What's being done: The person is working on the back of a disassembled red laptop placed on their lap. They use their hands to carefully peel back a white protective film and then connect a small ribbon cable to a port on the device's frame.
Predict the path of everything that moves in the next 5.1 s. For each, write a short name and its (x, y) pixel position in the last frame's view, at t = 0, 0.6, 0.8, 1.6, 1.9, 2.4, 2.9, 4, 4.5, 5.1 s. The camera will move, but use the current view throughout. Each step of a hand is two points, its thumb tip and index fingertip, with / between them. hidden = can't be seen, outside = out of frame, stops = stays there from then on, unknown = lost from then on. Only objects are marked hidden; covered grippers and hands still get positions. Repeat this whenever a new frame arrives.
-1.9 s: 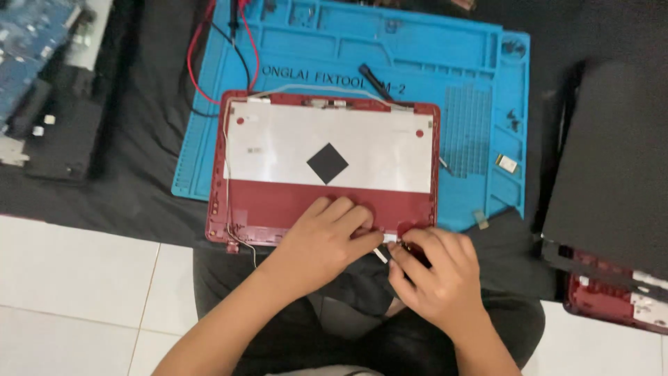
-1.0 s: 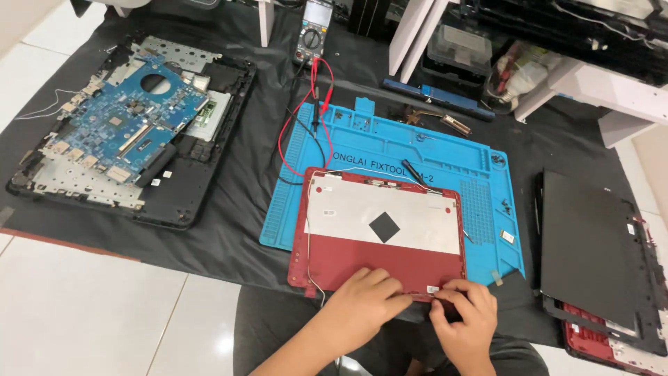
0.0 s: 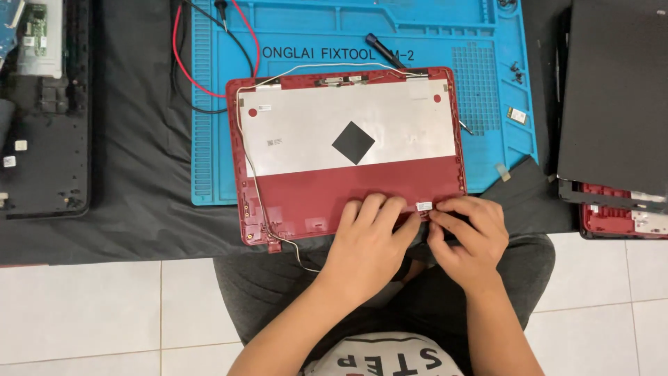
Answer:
thin white antenna wire: (239, 91) (239, 91) (239, 91) (239, 91) (227, 82) (227, 84) (233, 96) stops
dark display ribbon cable: (422, 217) (425, 218) (420, 217) (388, 216) (385, 213) (379, 214) (388, 216) (398, 220) (390, 219) (383, 220)
left hand: (402, 236)/(412, 213) (402, 223)/(407, 207) (395, 225)/(404, 205) (315, 253)/(313, 250) (256, 243)/(257, 245) (232, 257)/(216, 245) (372, 233)/(370, 208) (378, 231)/(383, 213) (366, 240)/(374, 218) (359, 242)/(362, 218)
right hand: (434, 222)/(434, 215) (433, 228)/(433, 219) (429, 224)/(430, 216) (426, 227)/(419, 216) (423, 224)/(417, 216) (417, 226)/(411, 219) (410, 226)/(412, 220) (409, 230)/(412, 224) (415, 235)/(402, 218) (408, 239)/(393, 222)

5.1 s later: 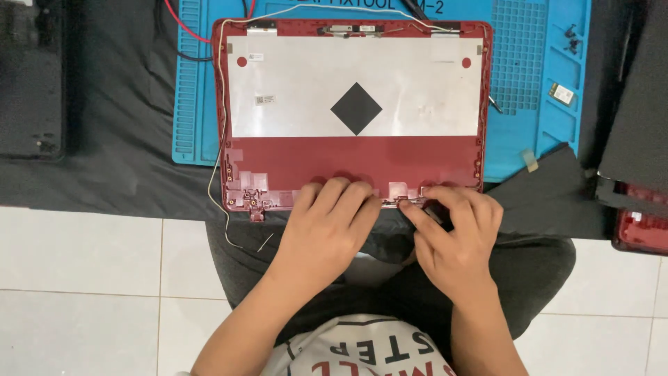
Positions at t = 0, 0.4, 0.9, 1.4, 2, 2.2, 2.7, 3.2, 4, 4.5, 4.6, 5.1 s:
dark display ribbon cable: (395, 202) (394, 200) (383, 201) (371, 202) (371, 206) stops
left hand: (363, 224)/(370, 197) (365, 207)/(371, 181) (349, 219)/(351, 202) (351, 219)/(350, 206) (343, 214)/(343, 199) (345, 215)/(343, 203) (337, 229)/(342, 205) (337, 232)/(348, 205) (334, 219)/(344, 196) (332, 225)/(340, 198) (333, 223)/(341, 197) (315, 213)/(314, 200)
right hand: (420, 224)/(405, 204) (412, 228)/(397, 207) (411, 226)/(392, 201) (403, 228)/(380, 200) (396, 233)/(379, 208) (393, 231)/(379, 210) (387, 227)/(376, 205) (389, 230)/(370, 206) (386, 235)/(364, 211) (372, 235)/(359, 213) (370, 233)/(360, 209) (363, 237)/(357, 210)

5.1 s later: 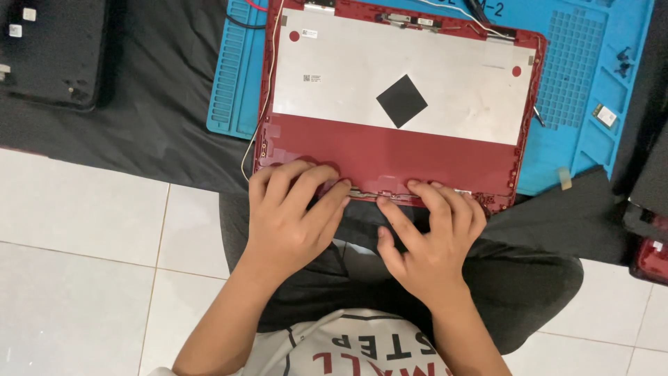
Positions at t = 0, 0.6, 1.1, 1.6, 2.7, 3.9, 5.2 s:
thin white antenna wire: (281, 6) (281, 6) (281, 6) (281, 6) (281, 6) (279, 14) (346, 22)
dark display ribbon cable: (397, 196) (397, 196) (411, 205) (411, 205) (445, 214) (416, 233) (416, 233)
left hand: (343, 195)/(345, 182) (352, 219)/(353, 193) (364, 236)/(363, 205) (439, 273)/(455, 242) (442, 252)/(452, 228) (266, 223)/(241, 213) (364, 36)/(360, 33)
right hand: (383, 226)/(383, 199) (367, 223)/(382, 199) (377, 243)/(390, 229) (469, 243)/(483, 231) (447, 244)/(471, 231) (433, 262)/(462, 257) outside

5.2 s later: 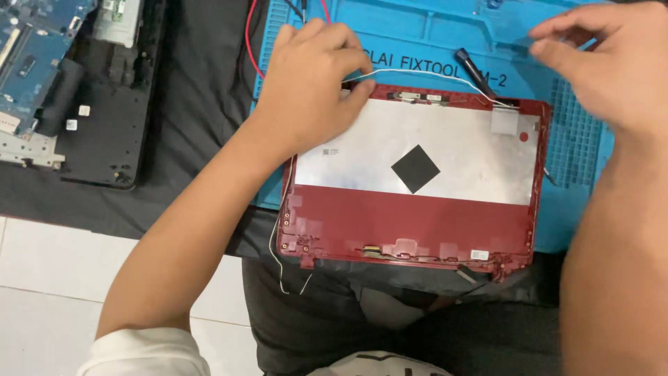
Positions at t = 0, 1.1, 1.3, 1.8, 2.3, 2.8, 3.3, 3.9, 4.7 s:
thin white antenna wire: (350, 80) (278, 81) (280, 75) (273, 77) (270, 77) (269, 78) (271, 76) (279, 76) (279, 75)
left hand: (366, 86)/(363, 84) (445, 74)/(452, 66) (447, 75)/(447, 71) (436, 90)/(433, 89) (422, 79)/(420, 79) (421, 81)/(419, 79) (418, 77)/(417, 76) (416, 70)/(411, 67) (409, 62)/(417, 56)
right hand: (540, 47)/(542, 32) (497, 79)/(492, 68) (508, 80)/(490, 73) (500, 81)/(489, 74) (492, 88)/(470, 82) (490, 86)/(467, 82) (484, 85)/(463, 83) (483, 88)/(463, 87) (515, 71)/(489, 70)

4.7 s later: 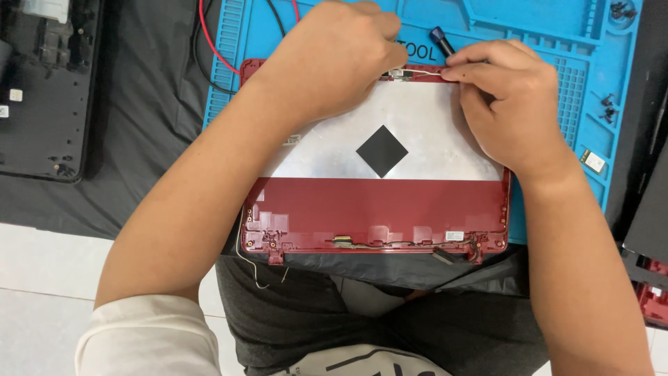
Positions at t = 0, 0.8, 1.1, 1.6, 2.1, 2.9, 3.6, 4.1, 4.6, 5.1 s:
thin white antenna wire: (248, 81) (252, 81) (252, 80) (251, 78) (250, 77) (252, 77) (250, 77) (250, 77) (263, 79) (278, 82)
left hand: (375, 69)/(382, 64) (378, 69)/(378, 65) (378, 69)/(376, 63) (381, 64)/(380, 60) (378, 63)/(375, 61) (383, 70)/(379, 67) (374, 49)/(380, 44) (382, 50)/(389, 46) (401, 68)/(400, 61) (406, 58)/(408, 51)
right hand: (473, 79)/(450, 77) (464, 79)/(446, 75) (451, 89)/(437, 81) (457, 84)/(440, 80) (450, 77)/(451, 72) (463, 76)/(450, 77) (453, 85)/(438, 80) (472, 74)/(456, 66) (460, 80)/(450, 80) (456, 83)/(447, 81)

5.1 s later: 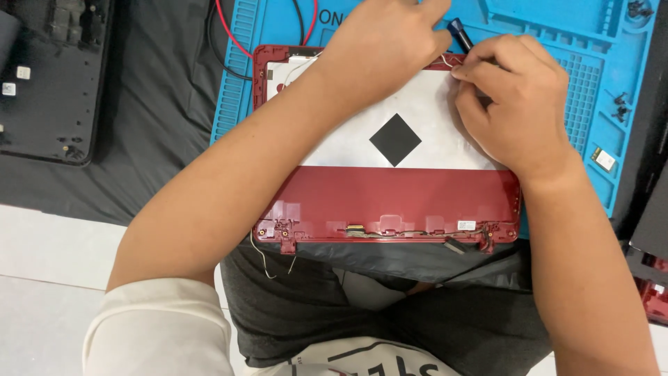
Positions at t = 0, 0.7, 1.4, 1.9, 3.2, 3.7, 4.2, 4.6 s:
thin white antenna wire: (291, 72) (266, 72) (395, 60) (397, 65) (402, 73) (417, 81) (415, 91) (415, 95)
left hand: (421, 52)/(423, 46) (405, 63)/(404, 58) (380, 56)/(386, 57) (380, 61)/(390, 62) (385, 65)/(396, 72) (389, 77)/(404, 81) (395, 83)/(403, 91) (393, 87)/(411, 90)
right hand: (470, 79)/(462, 77) (462, 83)/(444, 64) (441, 88)/(431, 70) (448, 90)/(424, 72) (423, 85)/(424, 68) (431, 96)/(433, 77) (429, 82)/(431, 66) (430, 87)/(425, 72)

